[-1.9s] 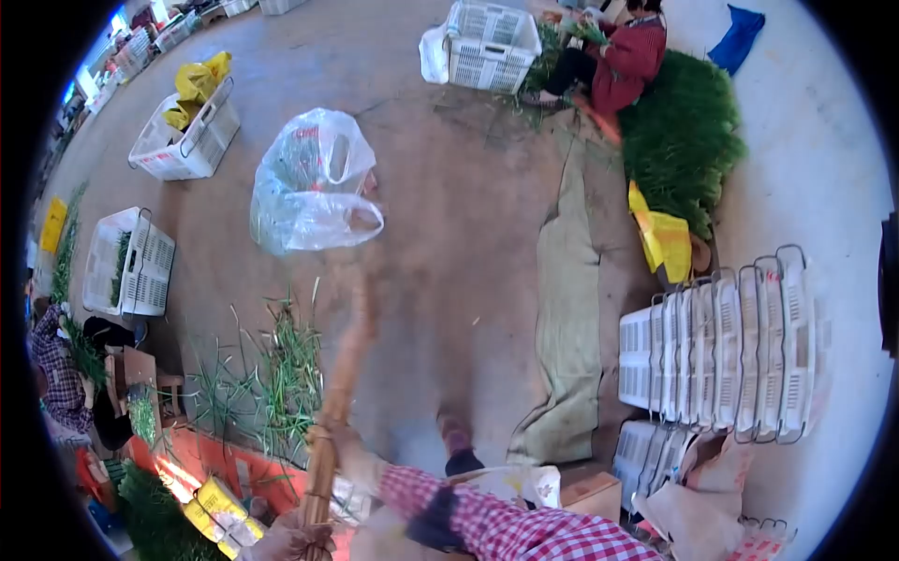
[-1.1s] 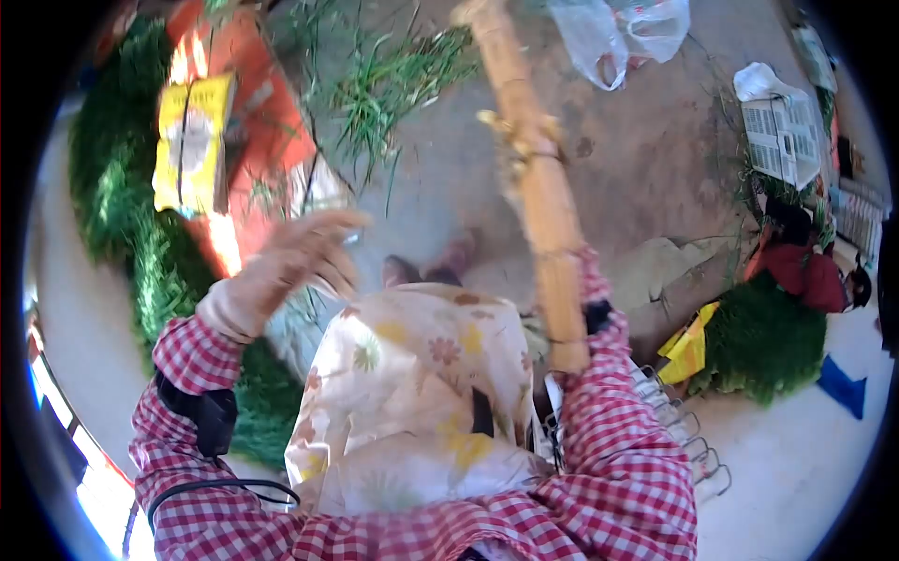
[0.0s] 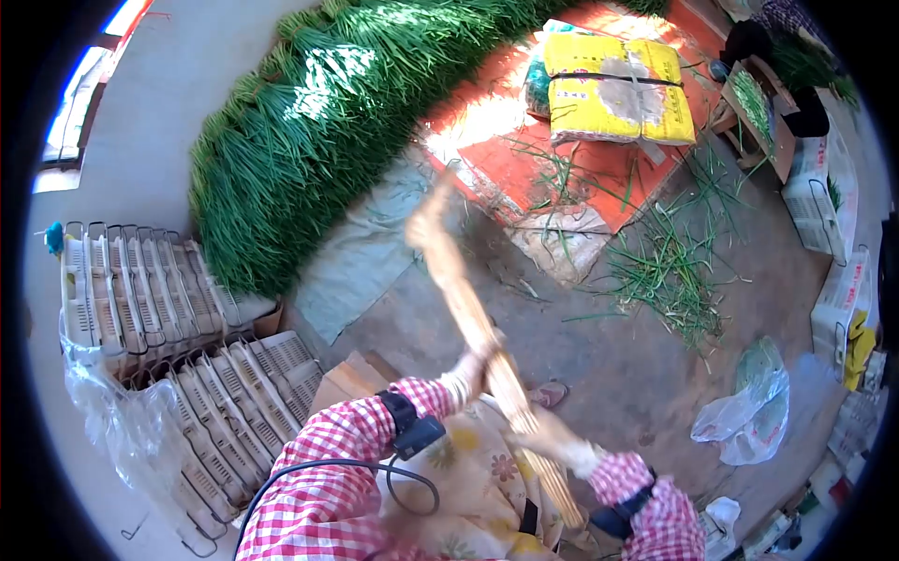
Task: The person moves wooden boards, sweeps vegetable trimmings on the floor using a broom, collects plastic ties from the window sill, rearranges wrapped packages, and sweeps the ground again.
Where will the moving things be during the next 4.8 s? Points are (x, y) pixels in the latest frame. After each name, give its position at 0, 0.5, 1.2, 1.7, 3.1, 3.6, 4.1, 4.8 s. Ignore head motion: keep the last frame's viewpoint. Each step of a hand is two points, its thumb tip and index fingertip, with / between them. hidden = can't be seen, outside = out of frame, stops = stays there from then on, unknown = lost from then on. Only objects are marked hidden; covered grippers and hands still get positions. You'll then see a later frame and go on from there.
straw broom: (471, 320) (454, 288) (392, 305) (465, 271) (672, 335) (505, 152) (614, 309) (651, 324)
left hand: (498, 335)/(508, 346) (442, 257)/(449, 267) (378, 278)/(387, 286) (446, 251)/(451, 256) (722, 367)/(712, 371) (535, 150)/(530, 155) (691, 354)/(678, 362) (691, 353)/(681, 353)
right hand: (509, 432)/(511, 412) (458, 345)/(461, 346) (403, 345)/(417, 335) (506, 372)/(511, 329) (732, 464)/(723, 445) (557, 208)/(549, 204) (704, 436)/(687, 430) (702, 431)/(694, 434)

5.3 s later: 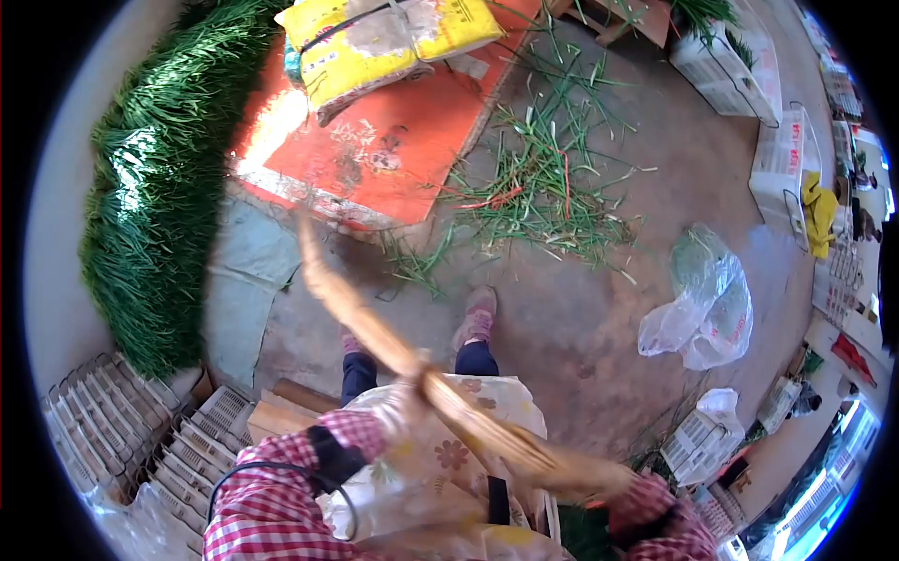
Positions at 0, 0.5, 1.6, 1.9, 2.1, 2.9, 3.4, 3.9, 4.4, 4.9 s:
straw broom: (386, 348) (537, 363) (558, 384) (633, 382) (680, 331) (643, 202) stops
red plastic ties: (566, 182) (566, 182) (566, 182) (566, 182) (566, 182) (566, 182) (565, 160) (574, 185) (497, 252) (470, 278)
left hand: (425, 364)/(437, 369) (556, 378)/(553, 383) (599, 408)/(586, 409) (681, 432)/(669, 427) (692, 357)/(688, 352) (537, 199)/(542, 211) (516, 211)/(526, 213) (523, 188)/(537, 195) (466, 201)/(482, 199) (449, 227)/(465, 230)
right hand: (525, 484)/(511, 429) (576, 517)/(587, 479) (627, 535)/(623, 513) (684, 553)/(677, 536) (708, 479)/(694, 475) (604, 216)/(605, 223) (569, 156)/(572, 158) (587, 165)/(574, 171) (547, 189)/(548, 196) (489, 179)/(489, 179)

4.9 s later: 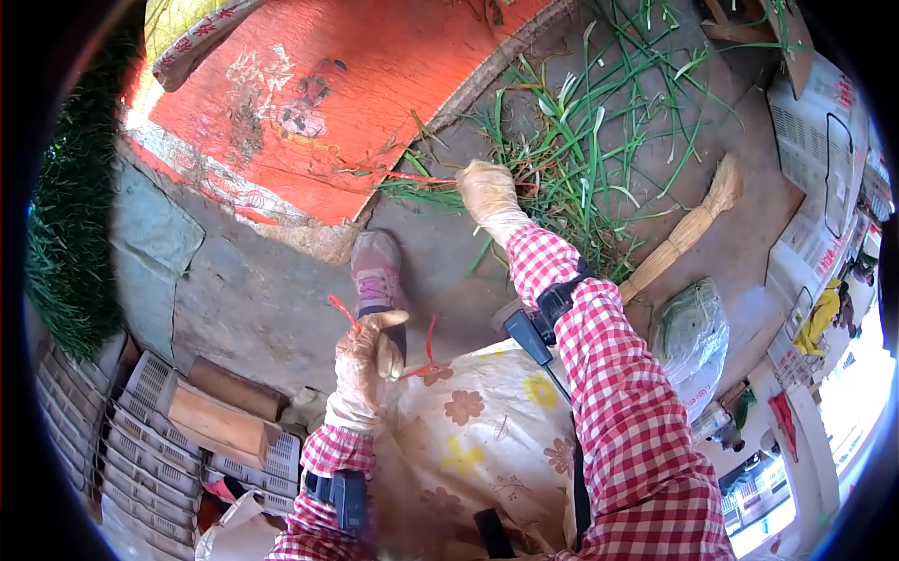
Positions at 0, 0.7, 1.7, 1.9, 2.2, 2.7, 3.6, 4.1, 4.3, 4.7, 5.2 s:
red plastic ties: (400, 370) (382, 405) (658, 511) (665, 501) (742, 556) outside hidden hidden hidden hidden hidden
left hand: (370, 319)/(399, 322) (347, 407)/(422, 398) outside/(788, 502) outside unknown
right hand: (469, 182)/(471, 179) (744, 301)/(721, 286) outside/(704, 550) (733, 429)/(728, 409) unknown

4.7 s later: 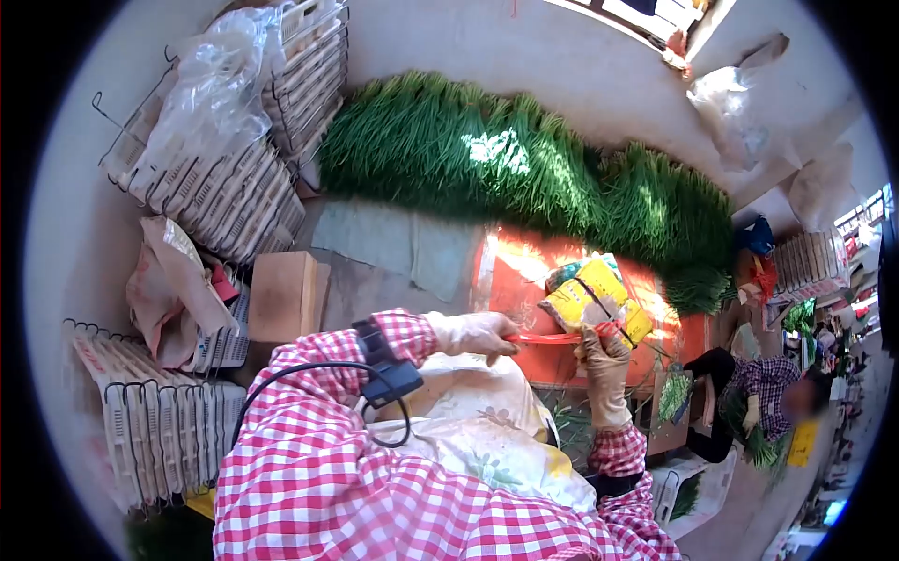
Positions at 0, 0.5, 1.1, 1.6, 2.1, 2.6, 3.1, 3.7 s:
red plastic ties: (559, 338) (590, 278) (593, 163) (528, 80) (478, 27) (461, 15) outside outside
left hand: (514, 359)/(513, 350) (255, 296)/(253, 299) (263, 336)/(269, 341) (254, 97)/(253, 99) outside (317, 4)/(309, 4) stops
right hand: (587, 330)/(580, 327) (620, 268)/(614, 270) (595, 159)/(597, 164) (540, 69)/(541, 76) (482, 21)/(487, 24) (463, 12)/(464, 13) outside outside

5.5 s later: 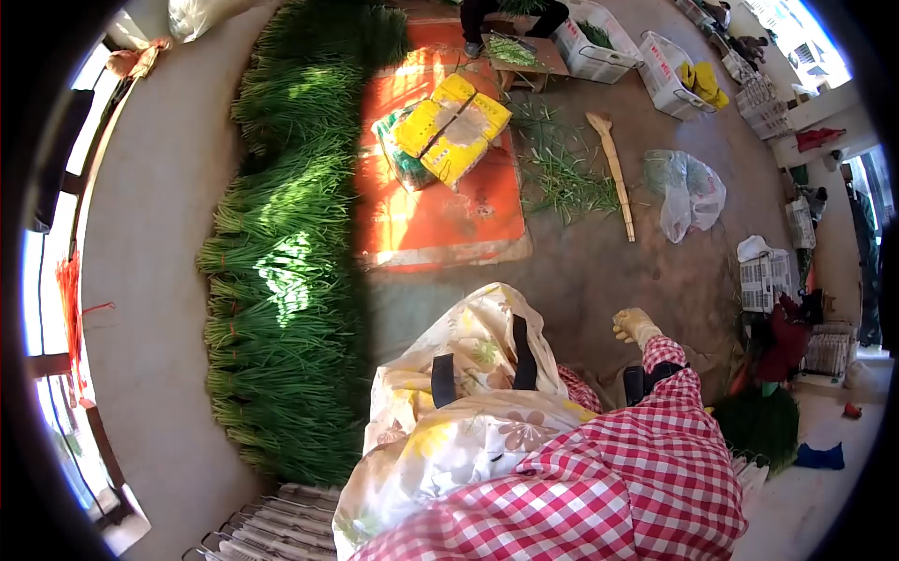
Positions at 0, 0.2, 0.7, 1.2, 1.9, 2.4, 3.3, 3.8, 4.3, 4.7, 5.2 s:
yellow strapped package: (452, 129) (452, 129) (452, 129) (452, 129) (452, 129) (452, 129) (557, 122) (495, 135) (571, 159) (599, 194) (633, 186)
green woven wrapped package: (402, 149) (402, 149) (402, 149) (402, 149) (402, 149) (402, 149) (402, 149) (402, 149) (402, 149) (408, 149) (433, 203)
left hand: (264, 557)/(260, 560) (280, 528)/(276, 527) (425, 441)/(420, 441) (391, 353)/(392, 353) (392, 286)/(390, 299) (396, 235)/(399, 242) (424, 181)/(417, 185) (416, 196)/(409, 200) (475, 162)/(473, 173) (463, 149)/(463, 152) (438, 131)/(435, 135)
right hand: (618, 319)/(617, 324) (628, 306)/(626, 309) (630, 239)/(631, 241) (532, 160)/(536, 159) (450, 163)/(449, 156) (560, 180)/(564, 183) (567, 118)/(570, 120) (499, 138)/(508, 140) (587, 168)/(590, 171) (618, 204)/(622, 209) (652, 191)/(655, 192)

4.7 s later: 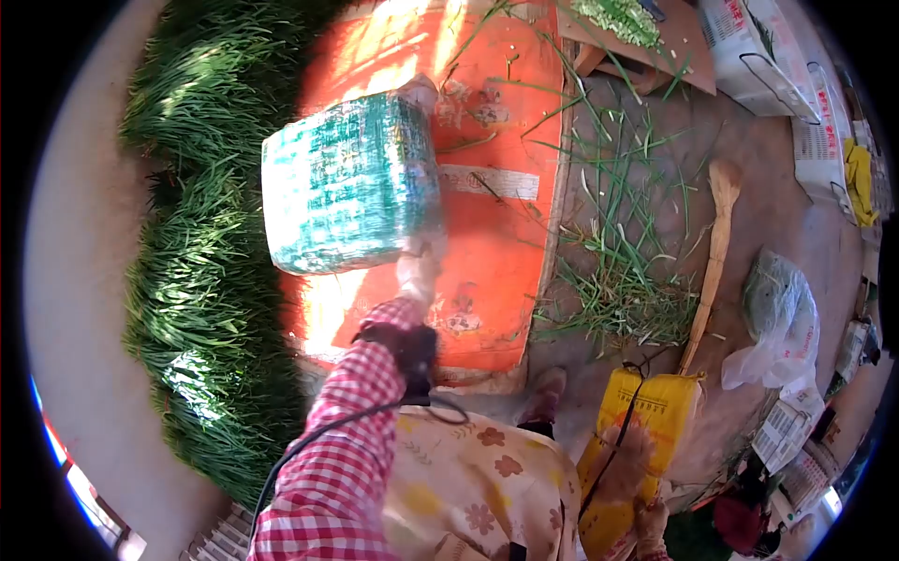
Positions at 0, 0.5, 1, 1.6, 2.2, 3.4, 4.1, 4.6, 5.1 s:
straw broom: (714, 266) (714, 266) (714, 266) (714, 266) (714, 266) (714, 266) (707, 307) (729, 303) (776, 370)
yellow strapped package: (632, 452) (697, 456) (688, 500) (603, 463) (377, 515) (355, 506) stops
green woven wrapped package: (351, 182) (335, 376) (420, 463) (360, 462) stops
left hand: (426, 240)/(427, 243) (219, 510)/(221, 498) outside (412, 550)/(416, 545) outside (428, 549)/(424, 540) (465, 480)/(461, 477) (478, 468)/(477, 463) (568, 488)/(567, 475)
right hand: (638, 497)/(644, 490) (704, 495)/(712, 483) (696, 527)/(719, 512) (624, 525)/(650, 506) outside (627, 465)/(628, 460) (683, 375)/(694, 371) (697, 384)/(697, 381) (762, 477)/(764, 469)

